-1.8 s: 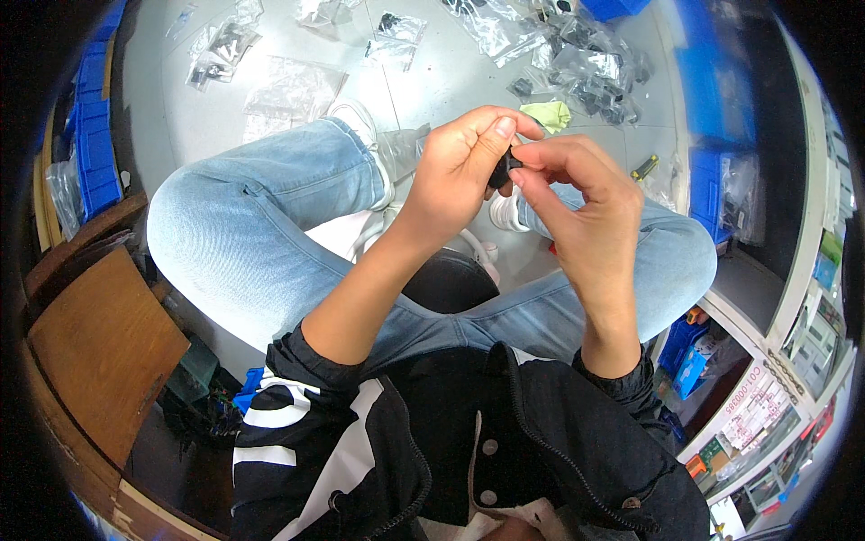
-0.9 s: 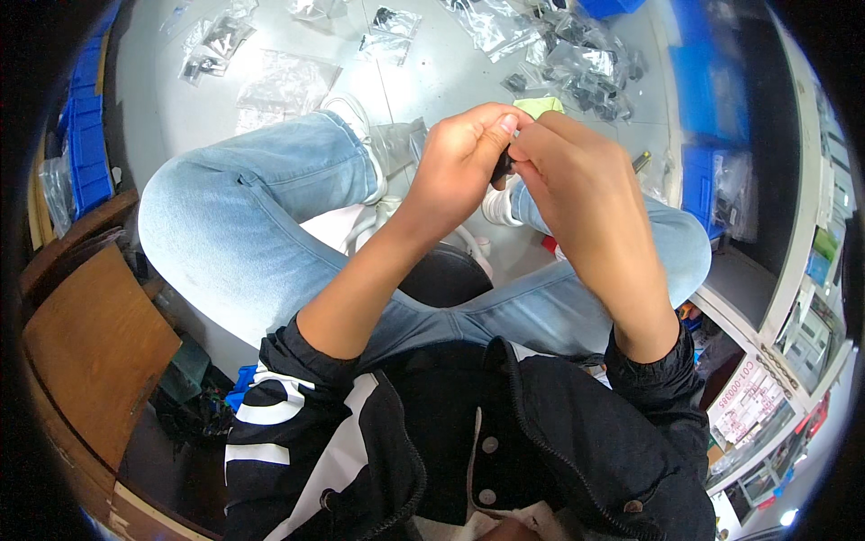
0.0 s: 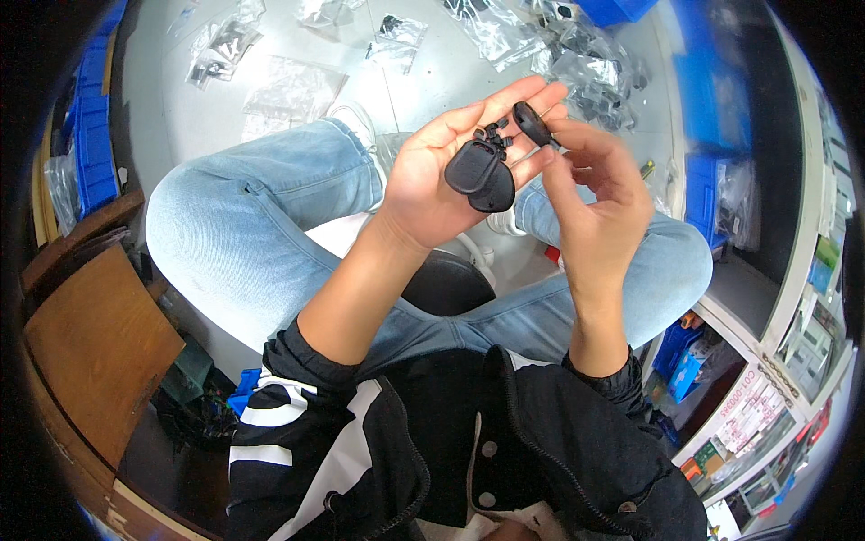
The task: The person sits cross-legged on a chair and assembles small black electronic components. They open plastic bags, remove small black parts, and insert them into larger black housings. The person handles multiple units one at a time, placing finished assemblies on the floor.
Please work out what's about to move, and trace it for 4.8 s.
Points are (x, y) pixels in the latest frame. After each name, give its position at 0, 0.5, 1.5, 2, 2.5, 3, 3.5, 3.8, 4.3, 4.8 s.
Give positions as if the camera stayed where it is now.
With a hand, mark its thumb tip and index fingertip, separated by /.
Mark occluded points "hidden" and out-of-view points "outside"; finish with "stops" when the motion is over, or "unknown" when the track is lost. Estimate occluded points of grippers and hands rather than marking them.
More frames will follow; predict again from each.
rounded black key fob shell: (493, 191) (495, 196) (502, 178) (471, 183) (484, 179) (538, 124) (534, 133) (563, 132) stops
oblong black key fob shell: (531, 123) (527, 126) (530, 108) (516, 99) (516, 99) (559, 115) (542, 127) (534, 133) (543, 109) (544, 99)
oblong black key fob shell: (472, 166) (471, 170) (461, 164) (460, 156) (475, 165) (522, 116) (513, 121) (540, 125) (530, 145) (516, 132)
handful of small black plugs: (493, 134) (496, 139) (482, 128) (475, 123) (475, 123) (487, 137) (482, 135) (467, 126) (429, 118) hidden
left hand: (474, 101)/(535, 84) (476, 102)/(544, 84) (456, 87)/(525, 63) (461, 95)/(509, 57) (459, 88)/(507, 58) (472, 97)/(528, 87) (465, 97)/(520, 84) (454, 90)/(502, 74) (409, 85)/(452, 64) (382, 68)/(410, 104)
right hand: (543, 155)/(559, 140) (531, 172)/(541, 138) (490, 190)/(519, 156) (461, 196)/(484, 181) (475, 197)/(500, 153) (540, 136)/(552, 93) (516, 140)/(530, 109) (569, 134)/(554, 102) (595, 116)/(542, 71) (611, 112)/(545, 57)

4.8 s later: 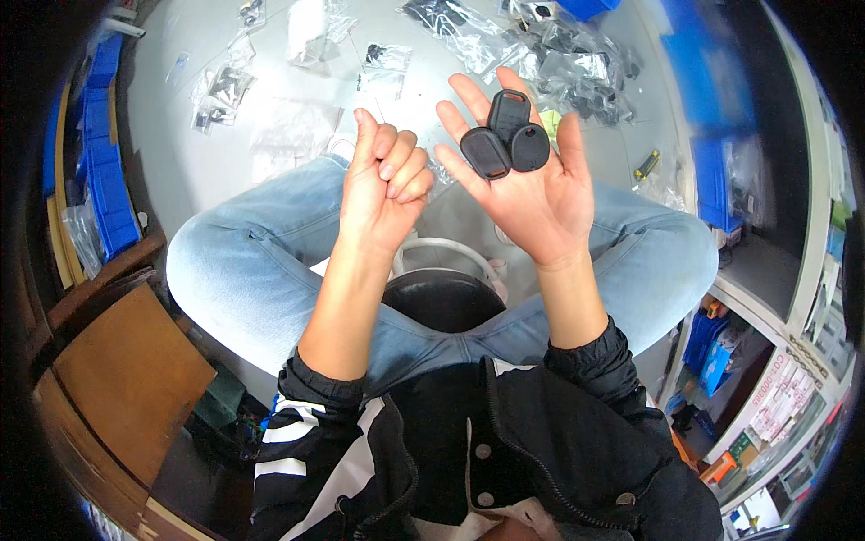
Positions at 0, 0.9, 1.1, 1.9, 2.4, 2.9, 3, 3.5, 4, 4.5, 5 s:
rounded black key fob shell: (530, 147) (493, 148) (480, 127) (461, 125) (412, 68) (422, 68) (421, 72) (475, 132) (474, 141) (462, 137) (463, 142)
oblong black key fob shell: (508, 114) (497, 122) (522, 140) (531, 181) (507, 200) (481, 199) (484, 202) (606, 160) (599, 161) hidden hidden
oblong black key fob shell: (485, 153) (477, 175) (527, 194) hidden hidden hidden hidden hidden hidden (557, 188) (552, 197)
single small black plug: hidden hidden hidden hidden hidden (423, 166) (425, 171) (518, 137) (512, 150) (494, 137) hidden
left hand: (353, 111)/(382, 142) (468, 138)/(475, 122) (442, 119)/(450, 96) (424, 112)/(471, 116) (382, 83)/(427, 82) (390, 88)/(443, 88) (389, 87)/(438, 95) (443, 135)/(463, 105) (451, 139)/(463, 114) (436, 118)/(461, 119) (443, 121)/(463, 123)
right hand: (577, 114)/(502, 71) (551, 107)/(474, 94) (561, 110)/(492, 96) (475, 164)/(490, 132) (456, 183)/(461, 176) (441, 176)/(441, 160) (436, 182)/(439, 165) (529, 148)/(535, 135) (524, 159)/(532, 147) (508, 138)/(492, 141) (505, 141)/(490, 143)

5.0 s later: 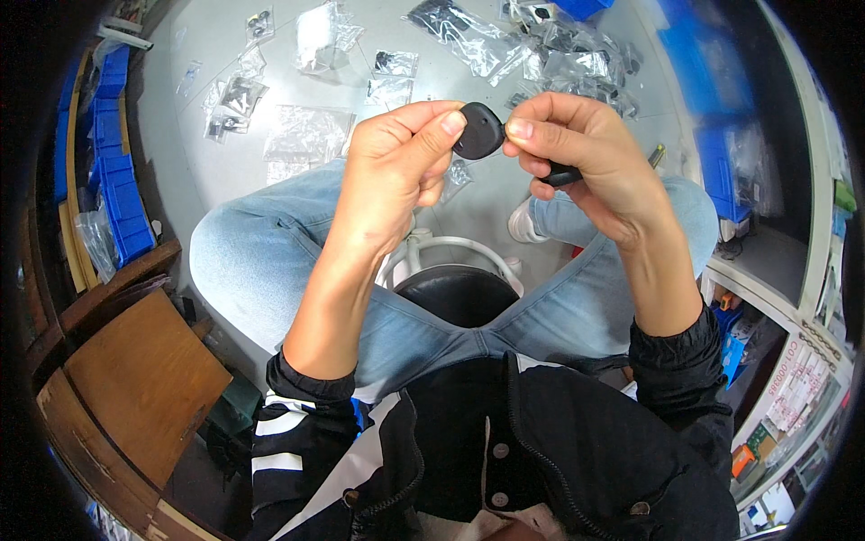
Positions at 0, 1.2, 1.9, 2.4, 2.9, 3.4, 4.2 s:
rounded black key fob shell: (477, 131) (482, 127) (473, 116) (478, 121) (478, 125) (455, 117) (465, 112)
oblong black key fob shell: hidden (583, 162) (587, 157) (580, 161) (577, 170) (560, 153) (551, 149)
oblong black key fob shell: (561, 174) (561, 204) (549, 198) (542, 200) hidden hidden hidden
single small black plug: hidden (515, 133) (541, 117) (516, 124) (511, 130) (482, 120) hidden
left hand: (458, 111)/(475, 114) (451, 123)/(473, 103) (440, 105)/(464, 93) (450, 121)/(468, 98) (448, 121)/(466, 98) (423, 105)/(457, 91) (420, 96)/(462, 94)
right hand: (515, 125)/(502, 130) (525, 154)/(521, 132) (536, 137)/(545, 117) (521, 146)/(526, 125) (519, 143)/(526, 126) (492, 136)/(496, 119) (485, 129)/(491, 100)

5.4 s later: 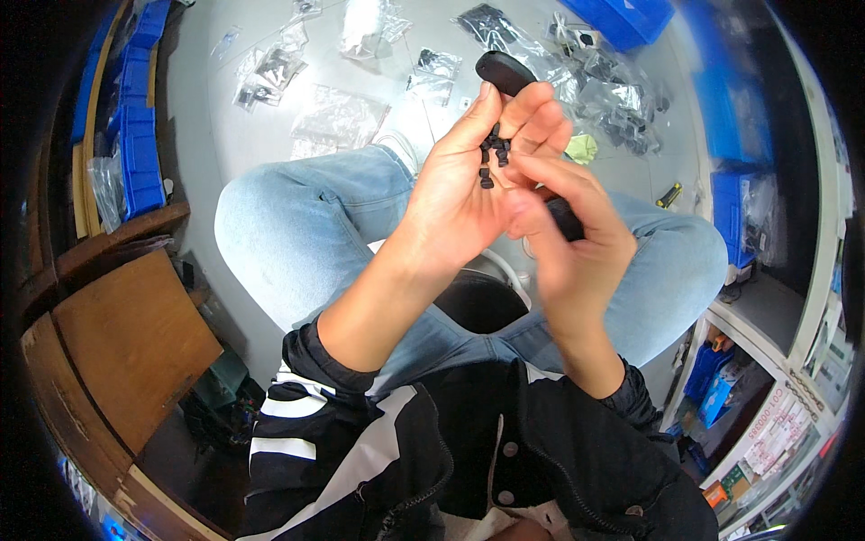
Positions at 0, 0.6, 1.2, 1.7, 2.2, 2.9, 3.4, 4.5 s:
rounded black key fob shell: (506, 73) (557, 106) (560, 138) (496, 131) (501, 140) (484, 130) stops
oblong black key fob shell: hidden hidden (563, 163) (505, 149) (499, 131) (492, 112) stops
oblong black key fob shell: hidden hidden (564, 182) (503, 156) (499, 155) (502, 135) (504, 118) (504, 118)
handful of small black plugs: (493, 151) (502, 166) hidden hidden (370, 120) (398, 107) (402, 91) (385, 102)
left hand: (479, 84)/(527, 87) (518, 98)/(563, 111) (334, 61)/(389, 59) (304, 148)/(320, 143) (367, 99)/(381, 97) (383, 88)/(413, 79) (384, 71)/(416, 61) (366, 84)/(395, 74)
right hand: (524, 187)/(525, 160) (561, 129)/(578, 98) (582, 124)/(561, 130) (525, 125)/(507, 118) (497, 152)/(496, 144) (498, 121)/(500, 114) (414, 96)/(415, 86) (463, 76)/(471, 78)

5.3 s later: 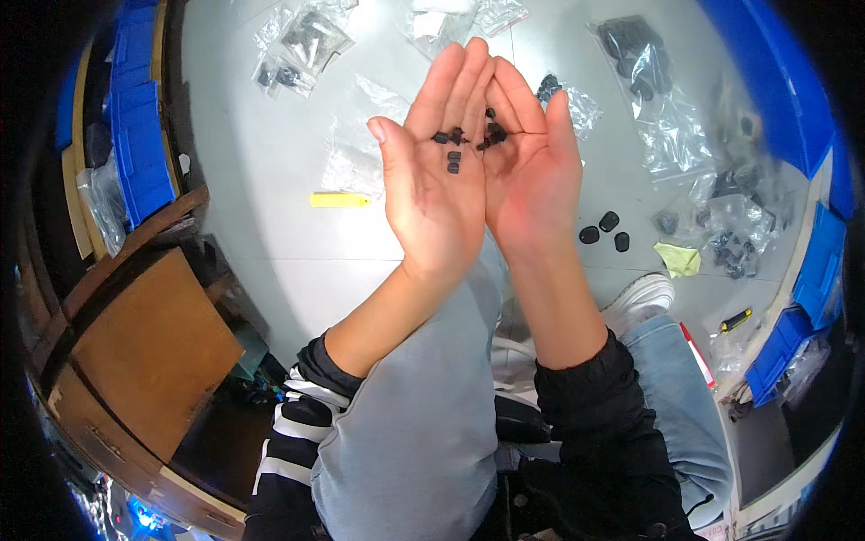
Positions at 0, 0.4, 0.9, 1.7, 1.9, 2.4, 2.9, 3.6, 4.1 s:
handful of small black plugs: (476, 138) (500, 133) (493, 136) (491, 150) (497, 144) (537, 136) (539, 157) hidden hidden
small zip bag of black plugs: (568, 103) (568, 103) (568, 103) (568, 103) (568, 103) (568, 103) (568, 103) (562, 104) (582, 120)
left hand: (359, 120)/(453, 48) (318, 121)/(419, 33) (331, 113)/(404, 28) (308, 114)/(377, 25) (291, 103)/(357, 67) (511, 185)/(517, 154) (516, 200)/(519, 178) (470, 137)/(499, 149) (549, 129)/(544, 136)
right hand: (568, 99)/(489, 63) (588, 99)/(496, 49) (562, 96)/(485, 48) (562, 112)/(477, 56) (598, 103)/(485, 44) (645, 109)/(514, 37) (623, 128)/(529, 71) (585, 129)/(588, 134) (568, 132)/(575, 137)

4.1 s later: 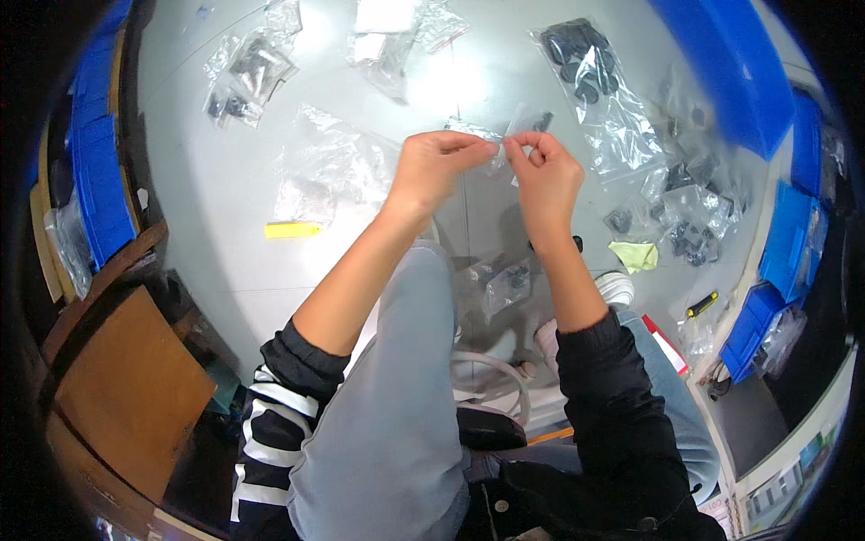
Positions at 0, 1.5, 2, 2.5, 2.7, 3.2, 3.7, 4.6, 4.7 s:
handful of small black plugs: hidden hidden (501, 262) (487, 236) (487, 230) hidden hidden hidden hidden
small zip bag of black plugs: (524, 131) (480, 220) (481, 201) (465, 195) (466, 195) (473, 187) (439, 123) (400, 85) (400, 85)
left hand: (488, 145)/(485, 152) (461, 218)/(460, 211) (460, 218)/(462, 207) (460, 217)/(462, 206) (460, 217)/(462, 206) (458, 210)/(460, 198) (418, 125)/(417, 122) (452, 146)/(503, 159) (435, 148)/(470, 167)
right hand: (510, 145)/(517, 149) (489, 240)/(489, 249) (510, 237)/(481, 223) (511, 231)/(485, 217) (514, 230)/(486, 215) (528, 222)/(488, 200) unknown

